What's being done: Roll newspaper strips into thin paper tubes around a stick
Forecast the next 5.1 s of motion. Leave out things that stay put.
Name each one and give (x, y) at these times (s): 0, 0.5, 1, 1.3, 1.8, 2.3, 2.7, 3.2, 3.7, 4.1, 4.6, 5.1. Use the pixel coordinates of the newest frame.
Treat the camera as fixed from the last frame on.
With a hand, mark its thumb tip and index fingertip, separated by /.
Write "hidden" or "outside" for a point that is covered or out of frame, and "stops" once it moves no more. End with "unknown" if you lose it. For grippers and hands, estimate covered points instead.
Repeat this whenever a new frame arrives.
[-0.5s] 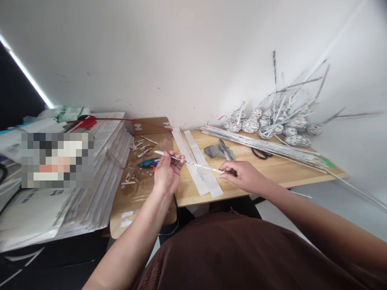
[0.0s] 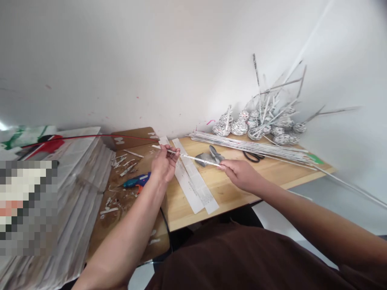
rolled newspaper tube: (213, 164) (208, 168) (210, 173) (208, 174) (206, 174) (204, 172) (203, 171) (205, 173) (203, 172) stops
right hand: (221, 167)/(219, 171) (214, 173)/(218, 177) (214, 173)/(218, 181) (212, 178)/(215, 184) (207, 172)/(211, 184) (206, 175)/(210, 180) (205, 175)/(209, 179) (205, 170)/(205, 183) (205, 173)/(205, 181) (205, 171)/(204, 184) (201, 175)/(204, 180) (200, 168)/(202, 180)

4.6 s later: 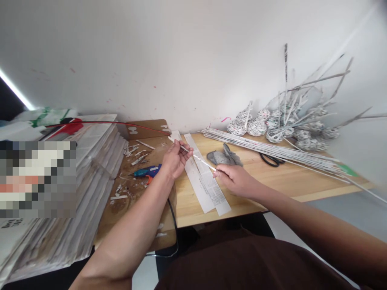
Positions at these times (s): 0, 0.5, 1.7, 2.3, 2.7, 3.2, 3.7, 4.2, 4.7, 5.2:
rolled newspaper tube: (213, 169) (215, 169) (215, 172) (214, 170) (214, 172) (203, 163) (200, 162) (215, 175) (199, 157) (198, 157)
left hand: (178, 139)/(183, 144) (178, 138)/(183, 144) (174, 137)/(180, 143) (175, 139)/(182, 143) (177, 139)/(183, 144) (180, 139)/(186, 144) (181, 139)/(186, 145) (183, 140)/(188, 145) (187, 141)/(192, 145) (191, 142)/(193, 146)
right hand: (215, 172)/(217, 178) (214, 165)/(216, 178) (220, 176)/(218, 183) (214, 168)/(215, 179) (210, 165)/(211, 177) (204, 165)/(205, 174) (201, 162)/(204, 172) (201, 159)/(202, 169) stops

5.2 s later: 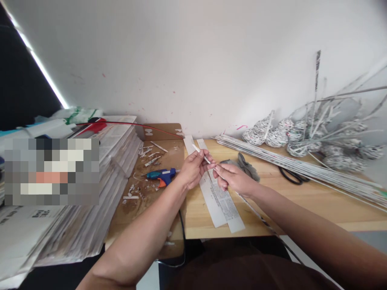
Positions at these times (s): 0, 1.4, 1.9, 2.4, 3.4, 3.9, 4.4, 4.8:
rolled newspaper tube: (213, 166) (218, 169) (226, 180) (246, 219) (222, 207) (242, 232) stops
left hand: (206, 150)/(208, 154) (211, 154)/(213, 157) (220, 163)/(223, 165) (217, 185)/(222, 186) (210, 194)/(213, 196) (207, 195)/(212, 197) stops
right hand: (215, 166)/(216, 177) (216, 173)/(215, 179) (225, 180)/(225, 191) (228, 196)/(230, 213) (220, 211)/(220, 216) (218, 206)/(224, 222) (218, 209)/(223, 228) (217, 206)/(220, 221)

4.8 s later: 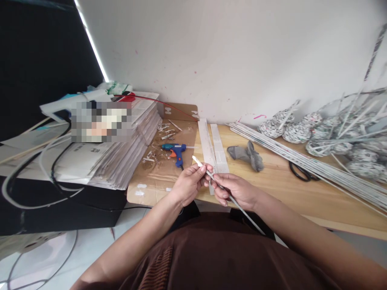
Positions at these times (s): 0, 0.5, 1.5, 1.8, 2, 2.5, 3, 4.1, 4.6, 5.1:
rolled newspaper tube: (230, 196) (228, 196) (210, 193) (198, 190) stops
blue hot glue gun: (177, 150) (177, 150) (177, 150) (178, 148) (178, 148) (193, 135) (208, 152) (208, 157) (208, 159) (206, 160)
left hand: (208, 166)/(211, 169) (207, 167)/(210, 168) (189, 167)/(188, 167) (174, 166)/(171, 167) (172, 166)/(170, 166) (174, 167)/(171, 166) (176, 162)/(174, 161) (176, 164)/(178, 162) stops
right hand: (214, 175)/(215, 187) (211, 175)/(212, 189) (185, 154)/(189, 160) (170, 152)/(183, 160) (170, 155)/(181, 160) (185, 144)/(188, 145) (205, 162)/(200, 165) (201, 171)/(201, 169) (202, 174)/(200, 172) (202, 174)/(201, 172)

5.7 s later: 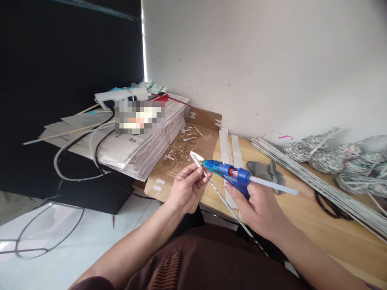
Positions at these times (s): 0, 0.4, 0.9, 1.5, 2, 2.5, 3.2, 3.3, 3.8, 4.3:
rolled newspaper tube: (223, 199) (222, 199) (221, 200) (220, 199) (220, 195) (220, 184) (236, 201) (225, 189) (231, 189) (234, 189)
blue hot glue gun: (232, 174) (232, 174) (235, 168) (202, 149) (199, 152) stops
left hand: (203, 169)/(202, 168) (204, 169)/(202, 168) (203, 170)/(200, 168) (201, 170)/(201, 169) (199, 166)/(197, 164) (206, 167)/(206, 164) (212, 172)/(212, 170) (213, 172)/(212, 170) (217, 171)/(217, 170) (220, 168)/(221, 164)
right hand: (229, 187)/(224, 179) (230, 185)/(230, 182) (231, 178)/(230, 177) (200, 147)/(199, 163) (208, 173)/(207, 178) (220, 181)/(222, 187) (224, 187)/(223, 201) (225, 190)/(225, 201) (231, 191)/(232, 199) (234, 192)/(237, 203)

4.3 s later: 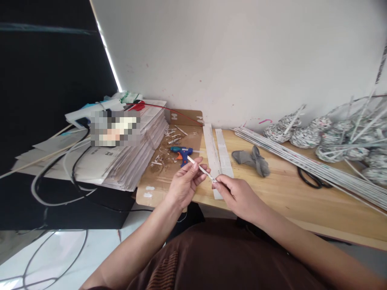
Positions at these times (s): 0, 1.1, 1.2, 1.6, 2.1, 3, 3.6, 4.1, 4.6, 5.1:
rolled newspaper tube: (215, 181) (228, 196) (213, 182) (217, 183) (215, 180) (231, 200) (214, 183) (214, 181) (213, 179) (232, 199)
left hand: (198, 164)/(201, 160) (199, 163)/(202, 164) (198, 163)/(202, 164) (197, 162)/(201, 164) (193, 160)/(200, 161) (198, 163)/(202, 169) (197, 162)/(201, 168) (203, 168)/(206, 170) (209, 172)/(209, 175) (212, 173)/(213, 177)
right hand: (215, 185)/(220, 194) (217, 181)/(219, 197) (215, 182)/(218, 192) (216, 180)/(217, 192) (216, 184)/(219, 190) (215, 181)/(217, 195) (214, 179)/(212, 189) (212, 184)/(217, 190) (212, 183)/(215, 190) (215, 178)/(219, 191)

